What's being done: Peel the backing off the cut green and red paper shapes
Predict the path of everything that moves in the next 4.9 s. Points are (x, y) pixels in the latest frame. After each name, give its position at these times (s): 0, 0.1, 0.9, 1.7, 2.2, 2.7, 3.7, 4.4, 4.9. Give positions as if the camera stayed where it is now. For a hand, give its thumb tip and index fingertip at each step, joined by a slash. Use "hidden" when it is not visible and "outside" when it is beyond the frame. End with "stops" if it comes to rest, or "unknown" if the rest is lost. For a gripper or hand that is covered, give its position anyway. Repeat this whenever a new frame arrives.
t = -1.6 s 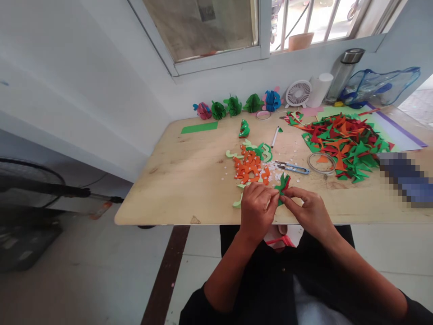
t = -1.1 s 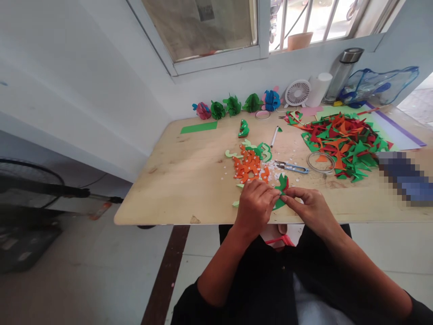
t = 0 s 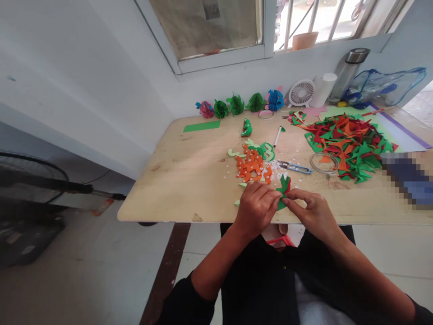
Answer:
green and red layered paper cutout: (283, 191) (283, 191) (286, 189) (284, 193) (281, 188) (279, 190) (280, 194) (278, 195) (275, 186)
left hand: (280, 199)/(282, 198) (281, 199)/(282, 198) (282, 202)/(284, 198) (280, 202)/(283, 199) (278, 200)/(279, 200) (275, 201)/(276, 205) (277, 200)/(276, 200) (275, 197)/(275, 194) (272, 194)/(272, 190)
right hand: (283, 199)/(282, 205) (283, 199)/(282, 205) (285, 200)/(282, 205) (284, 201)/(282, 206) (283, 199)/(281, 203) (282, 201)/(280, 206) (281, 201)/(279, 207) (280, 203)/(277, 206) (288, 196)/(286, 196)

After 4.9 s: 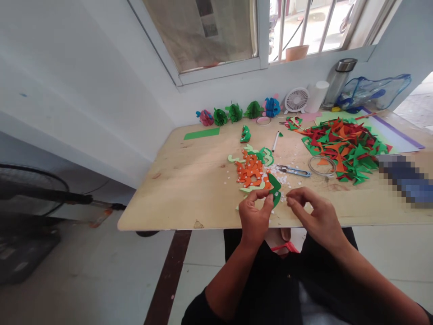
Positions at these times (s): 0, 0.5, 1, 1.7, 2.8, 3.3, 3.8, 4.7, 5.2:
left hand: (272, 196)/(273, 193) (277, 199)/(276, 195) (277, 204)/(279, 200) (274, 203)/(276, 200) (272, 200)/(272, 194) (273, 201)/(274, 196) (272, 198)/(270, 196) stops
right hand: (288, 199)/(286, 199) (280, 200)/(279, 209) (281, 202)/(283, 213) (281, 205)/(283, 213) (279, 200)/(279, 204) (280, 201)/(281, 207) (279, 200)/(279, 203) (290, 204)/(292, 208) (289, 213)/(292, 216)

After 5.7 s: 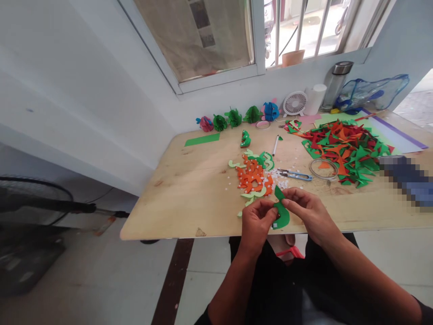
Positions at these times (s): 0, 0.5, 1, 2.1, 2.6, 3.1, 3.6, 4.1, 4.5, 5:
green and red layered paper cutout: (281, 209) (282, 199) (284, 205) (278, 201) (275, 201) (278, 203) (278, 205) (279, 210) (280, 213) (280, 220)
left hand: (281, 208)/(278, 207) (282, 213)/(280, 208) (284, 219)/(282, 214) (276, 203)/(274, 201) (272, 204)/(272, 201) (276, 206)/(275, 204) (273, 197)/(275, 198) (275, 199)/(277, 195) (275, 202)/(278, 201) (272, 208)/(277, 210)
right hand: (281, 200)/(279, 198) (285, 192)/(283, 189) (286, 193)/(283, 190) (286, 201)/(281, 195) (282, 206)/(278, 190) (281, 202)/(281, 202) (284, 205)/(283, 205) (284, 209)/(278, 200) (286, 210)/(276, 206) (285, 215)/(275, 213)

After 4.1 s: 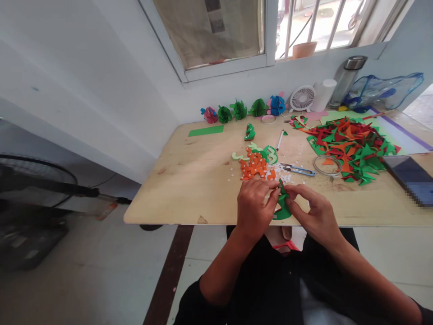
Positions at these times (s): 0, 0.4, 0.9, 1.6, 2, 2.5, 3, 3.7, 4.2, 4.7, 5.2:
green and red layered paper cutout: (282, 200) (283, 203) (283, 210) (285, 208) (287, 210) (289, 200) (286, 203) stops
left hand: (279, 190)/(282, 186) (279, 192)/(283, 191) (277, 197)/(281, 199) (279, 195)/(282, 196) (274, 186)/(276, 191) (269, 187)/(272, 185) (288, 183)/(283, 184) (283, 188)/(289, 177) (279, 185)/(282, 179) (272, 183)/(276, 180) (281, 187)/(281, 189)
right hand: (288, 200)/(282, 191) (289, 201)/(280, 196) (288, 205)/(279, 202) (290, 204)/(280, 200) (290, 204)/(283, 197) (291, 196)/(287, 187) (288, 196)/(284, 190) (288, 198)/(287, 196) stops

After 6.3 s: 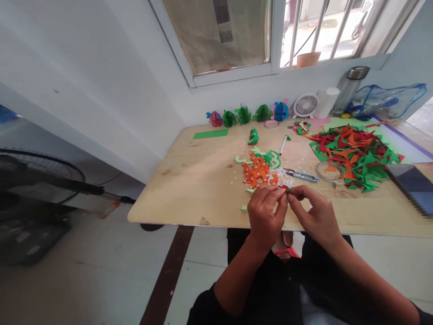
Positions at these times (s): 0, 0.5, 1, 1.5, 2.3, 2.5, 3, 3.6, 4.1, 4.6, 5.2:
green and red layered paper cutout: (286, 191) (282, 187) (279, 184) (282, 187) (280, 188) (279, 188) (278, 189) (277, 189) (275, 196) (283, 205) (286, 205)
left hand: (284, 197)/(290, 191) (282, 196)/(288, 189) (283, 195)/(289, 188) (277, 188)/(281, 186) (276, 185)/(277, 187) (272, 182)/(274, 185) (274, 187)/(276, 186) (278, 193)/(281, 185) (272, 191)/(272, 187) (273, 193)/(273, 189) (275, 184)/(273, 185)
right hand: (290, 198)/(288, 200) (289, 194)/(283, 193) (288, 191)/(281, 192) (288, 190)/(281, 192) (285, 191)/(280, 194) (287, 191)/(281, 194) (285, 192)/(279, 194) (284, 195)/(276, 191) (283, 199)/(273, 195) (286, 197)/(281, 197) (286, 196)/(284, 199)

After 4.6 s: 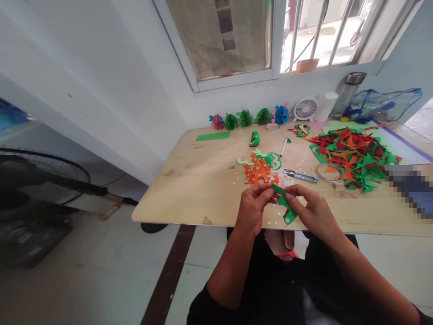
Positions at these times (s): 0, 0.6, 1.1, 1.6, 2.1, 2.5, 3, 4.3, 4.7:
green and red layered paper cutout: (284, 202) (287, 203) (294, 197) (296, 197) (288, 191) (297, 190) (298, 186) (293, 184) (295, 184)
left hand: (275, 190)/(274, 187) (276, 182)/(275, 183) (280, 204)/(277, 203) (282, 211)/(283, 211) (287, 208)/(284, 204) (291, 207)/(291, 202) (286, 206)/(289, 200) (282, 198)/(285, 198) (281, 197)/(282, 193)
right hand: (287, 195)/(282, 195) (287, 194)/(285, 197) (294, 189)/(293, 189) (298, 190)/(295, 189) (298, 197)/(289, 189) (294, 209)/(290, 205) (292, 201)/(291, 199) (287, 198)/(288, 200) (289, 197)/(290, 199)

